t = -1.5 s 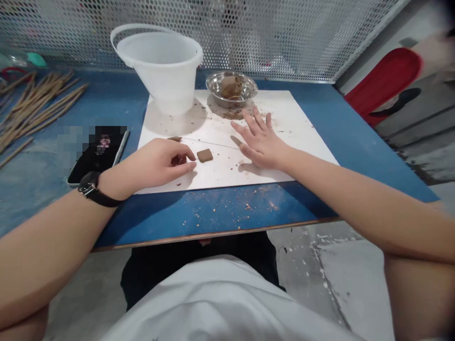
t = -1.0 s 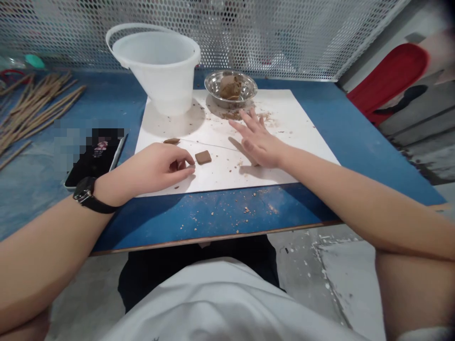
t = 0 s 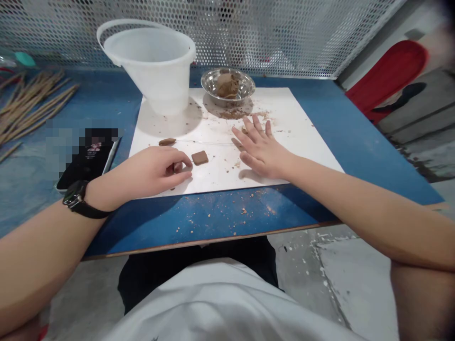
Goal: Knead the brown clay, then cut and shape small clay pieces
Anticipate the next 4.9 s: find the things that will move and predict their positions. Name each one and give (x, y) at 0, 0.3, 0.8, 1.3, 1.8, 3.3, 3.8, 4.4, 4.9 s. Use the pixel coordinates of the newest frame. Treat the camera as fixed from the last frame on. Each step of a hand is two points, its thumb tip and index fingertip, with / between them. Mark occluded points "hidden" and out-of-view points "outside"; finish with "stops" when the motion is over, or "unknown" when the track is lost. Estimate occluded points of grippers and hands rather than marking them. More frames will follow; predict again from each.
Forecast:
rolled brown clay stick: hidden hidden (260, 175) (262, 165) (239, 163) (199, 167) (202, 165) (268, 161) (263, 159)
left hand: (192, 174)/(189, 172) (192, 175)/(190, 172) (192, 176)/(190, 171) (192, 176)/(189, 172) (194, 172)/(191, 170) (202, 174)/(202, 172) (202, 171)/(201, 171) (197, 175)/(195, 170) (196, 175)/(193, 171)
right hand: (234, 156)/(230, 129) (248, 163)/(240, 134) (241, 159)/(236, 131) (251, 149)/(250, 150) (241, 164)/(241, 167) (200, 176)/(196, 162) (199, 173)/(195, 167) (261, 166)/(261, 164) (248, 142)/(245, 143)

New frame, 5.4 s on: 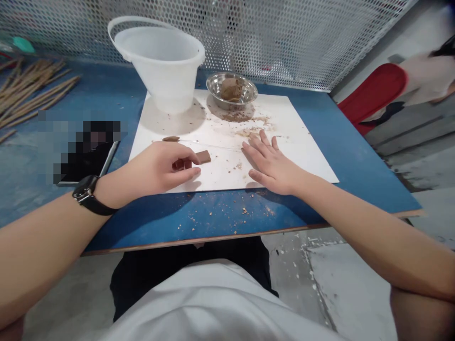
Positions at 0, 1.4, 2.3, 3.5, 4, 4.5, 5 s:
rolled brown clay stick: (263, 163) (263, 163) (260, 163) (263, 165) (206, 161) (198, 159) (198, 168)
left hand: (200, 171)/(196, 172) (200, 175)/(196, 175) (200, 177)/(195, 177) (201, 177)/(195, 177) (200, 166)/(195, 164) (199, 161)/(197, 164) (200, 173)/(196, 171)
right hand: (245, 173)/(241, 143) (252, 121)/(240, 105) (234, 133)/(233, 113) (264, 167)/(260, 168) (210, 166)/(208, 149) (200, 176)/(195, 157) (202, 170)/(201, 156)

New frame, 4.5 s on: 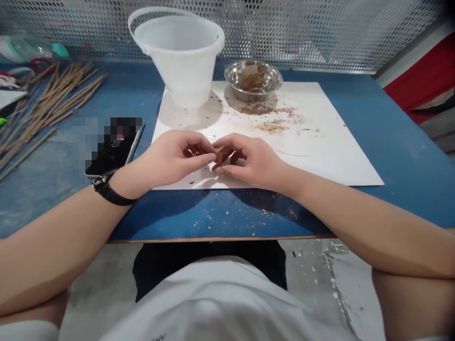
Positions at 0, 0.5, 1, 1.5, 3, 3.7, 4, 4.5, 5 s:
rolled brown clay stick: (215, 154) (215, 164) (221, 162) (221, 159) (219, 147) (217, 169) (213, 177) stops
thin cutting wire: (290, 154) (290, 154) (290, 154) (290, 154) (241, 144) (219, 161) (217, 170) stops
left hand: (216, 156)/(214, 159) (217, 169)/(212, 167) (218, 169)/(217, 169) (218, 164)/(214, 165) (219, 154)/(218, 156) (216, 174)/(200, 183) (210, 170)/(212, 176) (207, 168)/(213, 176) (208, 169)/(214, 179)
right hand: (216, 172)/(212, 152) (219, 165)/(218, 151) (222, 157)/(225, 145) (222, 160)/(229, 159) (249, 147)/(255, 151) (232, 173)/(225, 176) (229, 179)/(223, 183) (230, 180)/(226, 183) (231, 180)/(228, 185)

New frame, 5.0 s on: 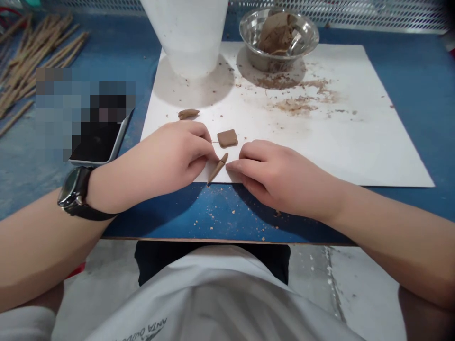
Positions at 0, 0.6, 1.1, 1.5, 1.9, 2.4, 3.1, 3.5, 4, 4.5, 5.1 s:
rolled brown clay stick: (218, 169) (219, 167) (219, 164) (219, 159) (220, 155) (226, 149) (223, 157) (223, 151) (214, 168) (217, 165) (241, 176)
thin cutting wire: (223, 162) (229, 162) (233, 157) hidden hidden hidden (259, 100) (255, 110) (236, 118) (229, 118) (244, 137)
small pointed clay piece: hidden (226, 156) (226, 156) (226, 156) hidden hidden (262, 131) (258, 132) (248, 135) stops
left hand: (211, 158)/(218, 171) (219, 170)/(210, 175) (219, 166)/(212, 172) (227, 163)/(222, 162) (228, 163)/(225, 158) (226, 150)/(227, 153) (229, 151)/(227, 156) (231, 160)/(222, 155) (232, 152)/(223, 157) (228, 153)/(229, 149) (226, 151)/(221, 147)
right hand: (239, 173)/(234, 177) (241, 161)/(241, 168) (242, 160)/(235, 161) (245, 154)/(237, 155) (244, 163)/(222, 160) (227, 154)/(222, 157) (264, 134)/(260, 140) (265, 133)/(258, 139) (267, 136)/(249, 136) (265, 136)/(244, 133) (258, 142)/(254, 149)

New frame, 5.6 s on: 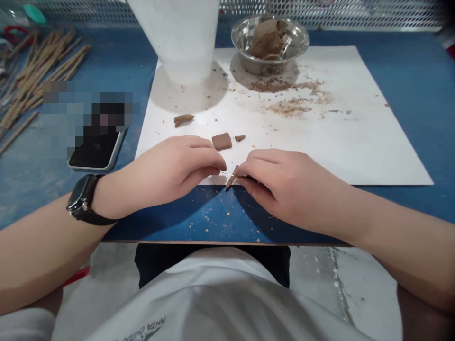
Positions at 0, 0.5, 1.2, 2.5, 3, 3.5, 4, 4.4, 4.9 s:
thin cutting wire: (230, 174) (233, 175) (232, 176) hidden (250, 114) hidden hidden hidden hidden
small pointed clay piece: hidden hidden hidden (228, 179) (219, 155) (230, 156) (246, 126) (238, 137) (239, 136)
left hand: (213, 166)/(222, 177) (218, 168)/(225, 178) (217, 166)/(226, 180) (227, 179)/(226, 181) (218, 160)/(215, 158) (229, 162)/(222, 160) (227, 167)/(222, 165) (226, 167)/(220, 162) (238, 181)/(232, 169)
right hand: (243, 178)/(242, 187) (248, 184)/(248, 193) (248, 182)/(247, 190) (253, 143)/(246, 141) (263, 132)/(257, 128) (233, 159)/(230, 161) (250, 130)/(243, 133) (243, 136)/(235, 142) (242, 140)/(231, 138)

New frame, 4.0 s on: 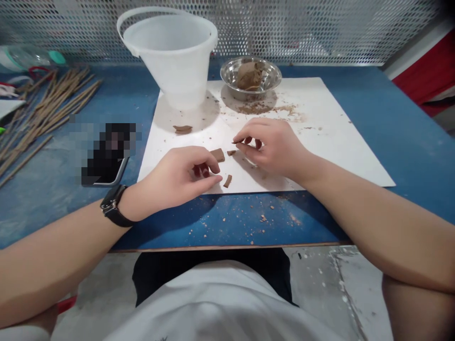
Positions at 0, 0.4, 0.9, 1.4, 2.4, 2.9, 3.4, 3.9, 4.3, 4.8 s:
rolled brown clay stick: (227, 181) (227, 181) (228, 181) (225, 179) (208, 151) stops
small pointed clay piece: (236, 143) (231, 152) stops
left hand: (221, 178)/(217, 176) (221, 178)/(216, 174) (232, 190)/(227, 180) (231, 182)/(229, 183) (209, 150)/(208, 145) (208, 151)/(211, 148) (211, 154)/(212, 149) (208, 152)/(213, 150) (210, 154)/(213, 149) (208, 148)/(208, 141)
right hand: (240, 146)/(234, 149) (235, 152)/(228, 157) (234, 155)/(225, 153) (232, 157)/(227, 157) (229, 159)/(225, 158) (229, 160)/(226, 159) (229, 161)/(226, 160) (228, 161)/(225, 160) (229, 161)/(226, 161) (232, 152)/(227, 157)

